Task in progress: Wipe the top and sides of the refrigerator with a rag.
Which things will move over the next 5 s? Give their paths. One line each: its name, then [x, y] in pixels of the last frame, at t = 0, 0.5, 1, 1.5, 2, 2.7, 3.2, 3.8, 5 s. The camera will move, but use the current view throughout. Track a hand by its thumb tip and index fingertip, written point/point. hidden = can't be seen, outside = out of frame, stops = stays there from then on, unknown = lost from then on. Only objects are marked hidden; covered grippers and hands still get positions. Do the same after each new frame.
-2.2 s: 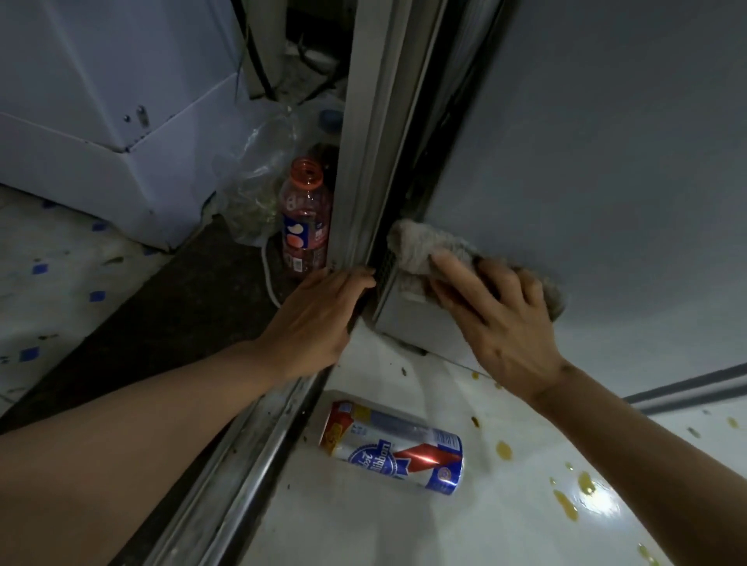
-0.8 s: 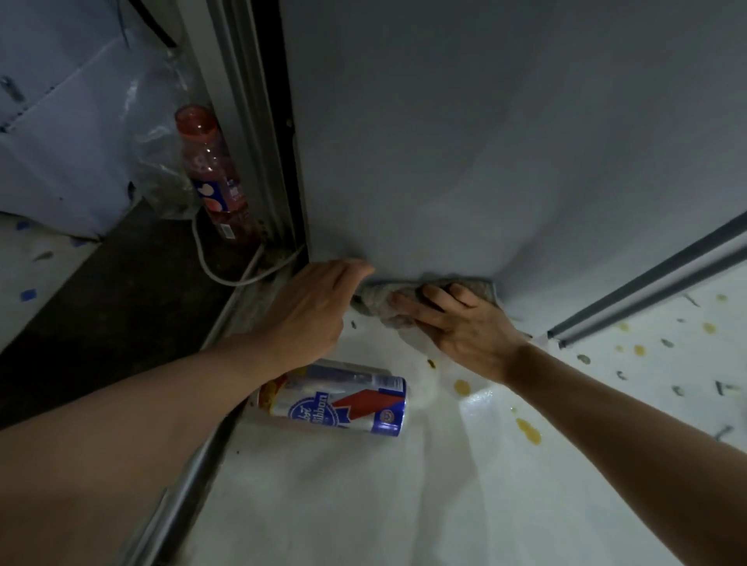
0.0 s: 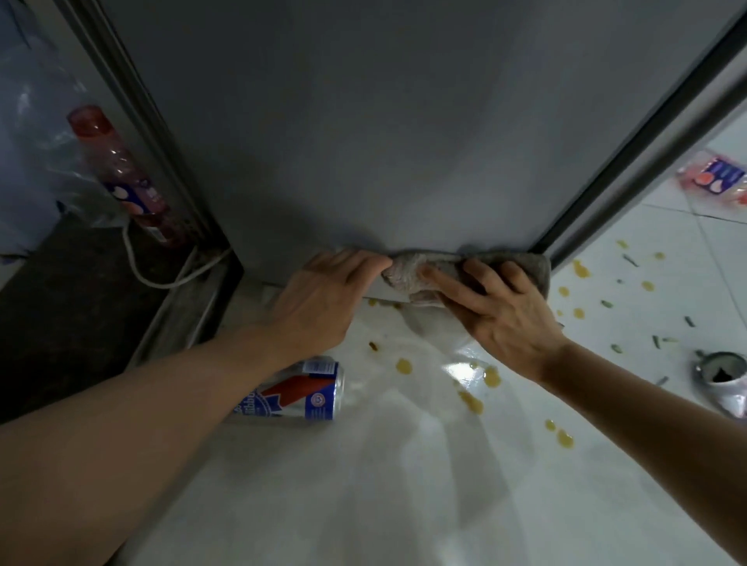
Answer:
gray-brown cleaning rag: [458, 273] [483, 282] [466, 314] [515, 265] [480, 313] outside hidden hidden hidden
left hand: [337, 312]/[376, 264] [372, 314]/[419, 277] [363, 323]/[409, 292] [359, 284]/[405, 260] [376, 296]/[432, 275] [472, 169]/[585, 63] unknown
right hand: [462, 287]/[434, 272] [488, 292]/[469, 282] [483, 330]/[469, 329] [530, 278]/[515, 278] [485, 338]/[485, 347] outside unknown

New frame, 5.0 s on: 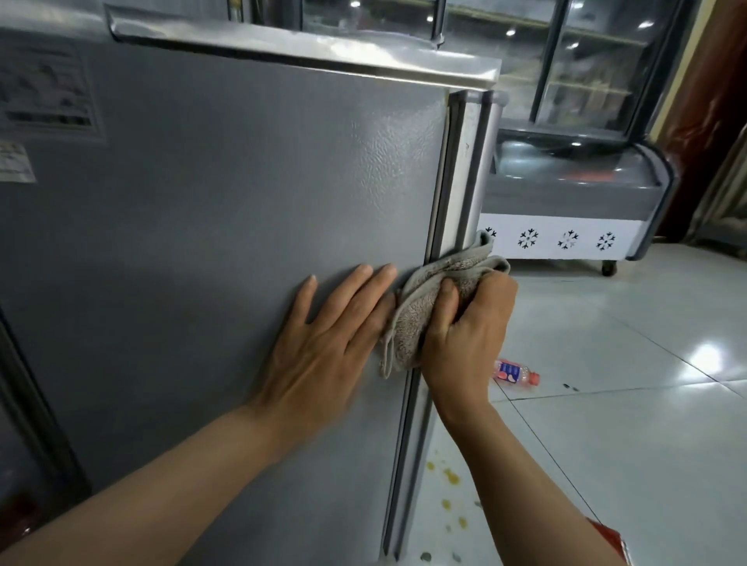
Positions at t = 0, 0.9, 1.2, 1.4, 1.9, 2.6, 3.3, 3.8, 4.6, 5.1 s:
gray-brown cleaning rag: [432, 298] [428, 364] [419, 419] [412, 454] [401, 519] outside outside [611, 534] outside outside
left hand: [357, 340]/[390, 281] [339, 413]/[373, 377] [332, 448]/[369, 413] [339, 460]/[374, 428] [341, 503]/[371, 481] [334, 556]/[358, 532] outside/[341, 559] [390, 541]/[447, 422] outside outside
right hand: [455, 279]/[458, 288] [439, 363]/[445, 370] [427, 415]/[433, 421] [423, 449]/[426, 455] [406, 517]/[411, 512] outside/[405, 559] [441, 563]/[444, 549] [641, 491]/[613, 466] outside outside

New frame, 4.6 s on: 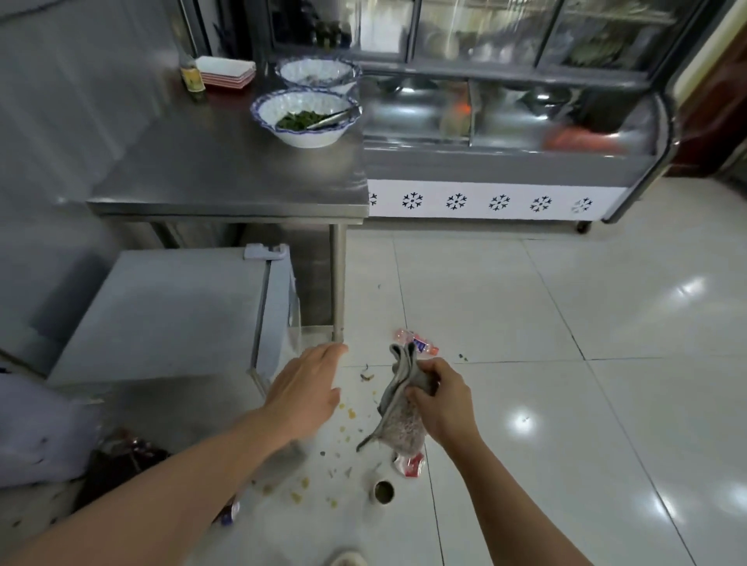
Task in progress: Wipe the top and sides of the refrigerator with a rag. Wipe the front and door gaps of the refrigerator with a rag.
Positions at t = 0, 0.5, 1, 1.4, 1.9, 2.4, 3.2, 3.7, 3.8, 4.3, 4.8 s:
gray-brown cleaning rag: [402, 403] [405, 289] [390, 252] [397, 274] [380, 317] [361, 305] [334, 316] [291, 343] [287, 357] [290, 392] [283, 347]
left hand: [342, 380]/[346, 334] [387, 264]/[384, 272] [362, 250]/[364, 240] [370, 266]/[377, 264] [335, 328]/[327, 333] [360, 318]/[353, 319] [354, 326]/[339, 328] [300, 385]/[282, 382] [297, 389]/[275, 388] [291, 417]/[282, 414] [296, 390]/[285, 384]
right hand: [411, 390]/[410, 366] [409, 282]/[396, 264] [380, 237]/[374, 225] [399, 264]/[381, 255] [362, 286]/[346, 280] [360, 301]/[351, 291] [331, 315]/[333, 302] [295, 350]/[288, 340] [294, 361]/[279, 357] [299, 390]/[293, 406] [289, 344]/[282, 355]

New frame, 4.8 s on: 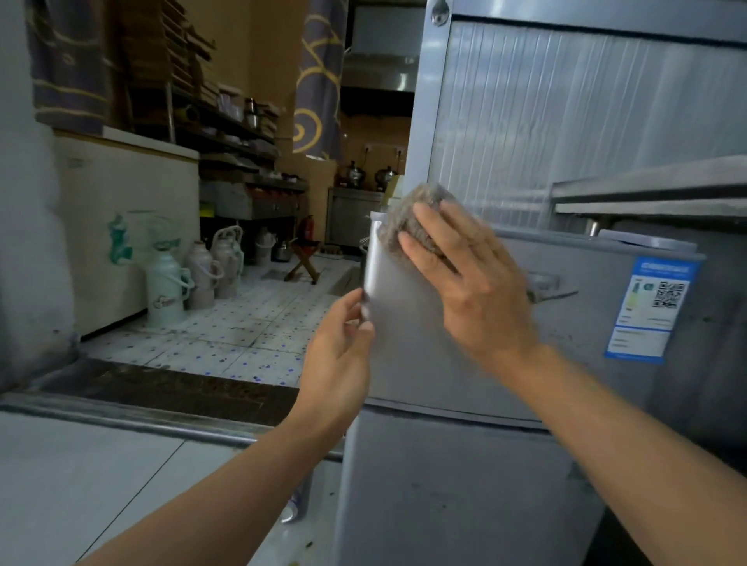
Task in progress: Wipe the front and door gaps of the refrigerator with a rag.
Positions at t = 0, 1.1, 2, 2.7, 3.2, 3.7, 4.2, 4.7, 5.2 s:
gray-brown cleaning rag: [427, 224] [512, 361] [622, 264] [639, 322] [688, 256] [605, 473] [532, 482] [496, 469] [470, 418]
left hand: [367, 317]/[373, 282] [432, 366]/[430, 296] [483, 370]/[489, 298] [492, 408]/[529, 342] [494, 431]/[529, 372] [469, 501]/[507, 435] [452, 494]/[486, 429] [408, 499]/[441, 433] [369, 505]/[403, 440]
right hand: [446, 258]/[413, 226] [525, 374]/[496, 351] [621, 298]/[612, 260] [637, 360]/[644, 325] [683, 281]/[703, 233] [577, 499]/[599, 467] [535, 504]/[509, 478] [497, 487]/[475, 464] [468, 443]/[451, 416]

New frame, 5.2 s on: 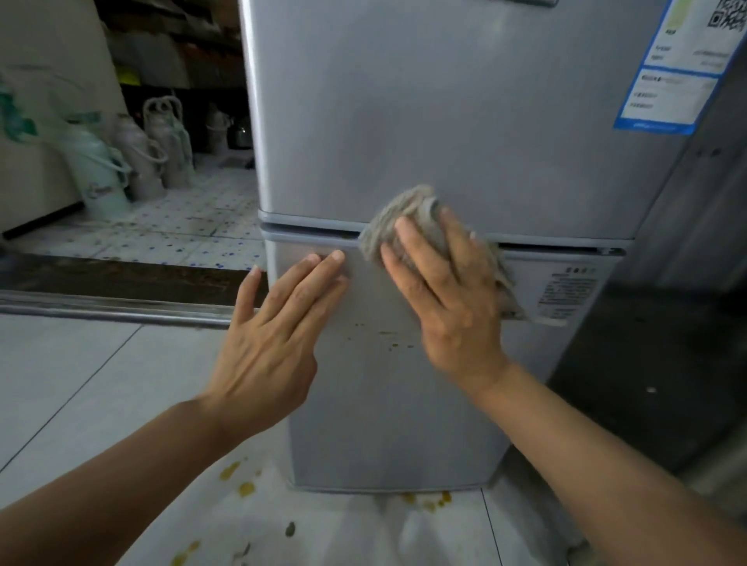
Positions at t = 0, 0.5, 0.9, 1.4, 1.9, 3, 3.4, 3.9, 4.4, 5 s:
gray-brown cleaning rag: [420, 237] [361, 186] [321, 251] [320, 376] [384, 333] [535, 284] [518, 362] [560, 354] [559, 352] [452, 355]
left hand: [300, 348]/[336, 273] [258, 366]/[282, 290] [260, 379]/[255, 293] [248, 421]/[246, 356] [289, 411]/[271, 330] [398, 416]/[427, 342] [410, 435]/[439, 374] [400, 432]/[440, 379] [365, 454]/[412, 400] [327, 471]/[356, 415]
right hand: [418, 270]/[394, 233] [364, 206]/[324, 162] [328, 258]/[280, 233] [305, 401]/[274, 388] [392, 355]/[352, 343] [542, 299]/[522, 280] [521, 387]/[499, 361] [524, 373]/[563, 350] [524, 368]/[556, 340] [453, 370]/[434, 350]

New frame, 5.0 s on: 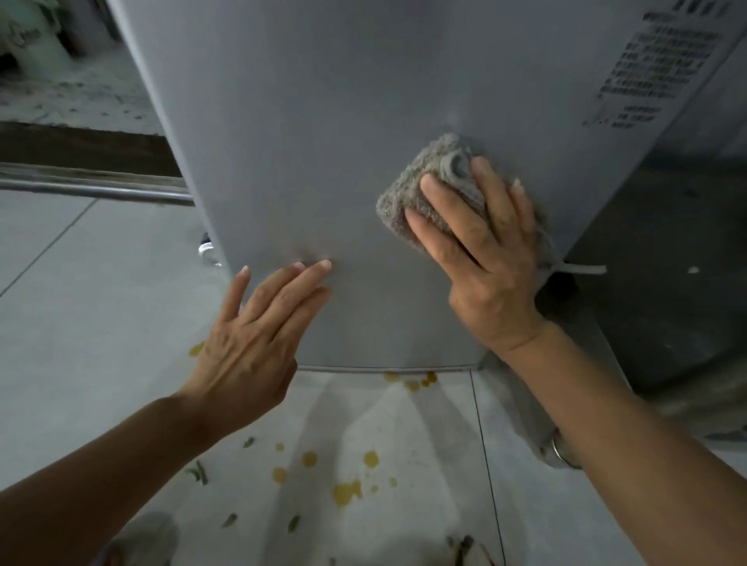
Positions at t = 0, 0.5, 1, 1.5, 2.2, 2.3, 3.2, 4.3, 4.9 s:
gray-brown cleaning rag: [446, 198] [369, 226] [328, 302] [284, 312] [288, 346] [296, 359] [371, 309] [433, 361] [463, 368]
left hand: [280, 345]/[317, 284] [238, 367]/[257, 290] [236, 355]/[214, 279] [240, 364]/[226, 302] [221, 379]/[226, 329] [223, 382]/[231, 332] [275, 382]/[256, 334] [351, 387]/[365, 335] [365, 381]/[389, 342]
right hand: [446, 223]/[419, 190] [385, 252]/[340, 227] [321, 313]/[290, 302] [269, 339]/[248, 323] [272, 374]/[254, 354] [285, 389]/[270, 372] [382, 322]/[345, 317] [449, 388]/[424, 373] [469, 395]/[459, 377]

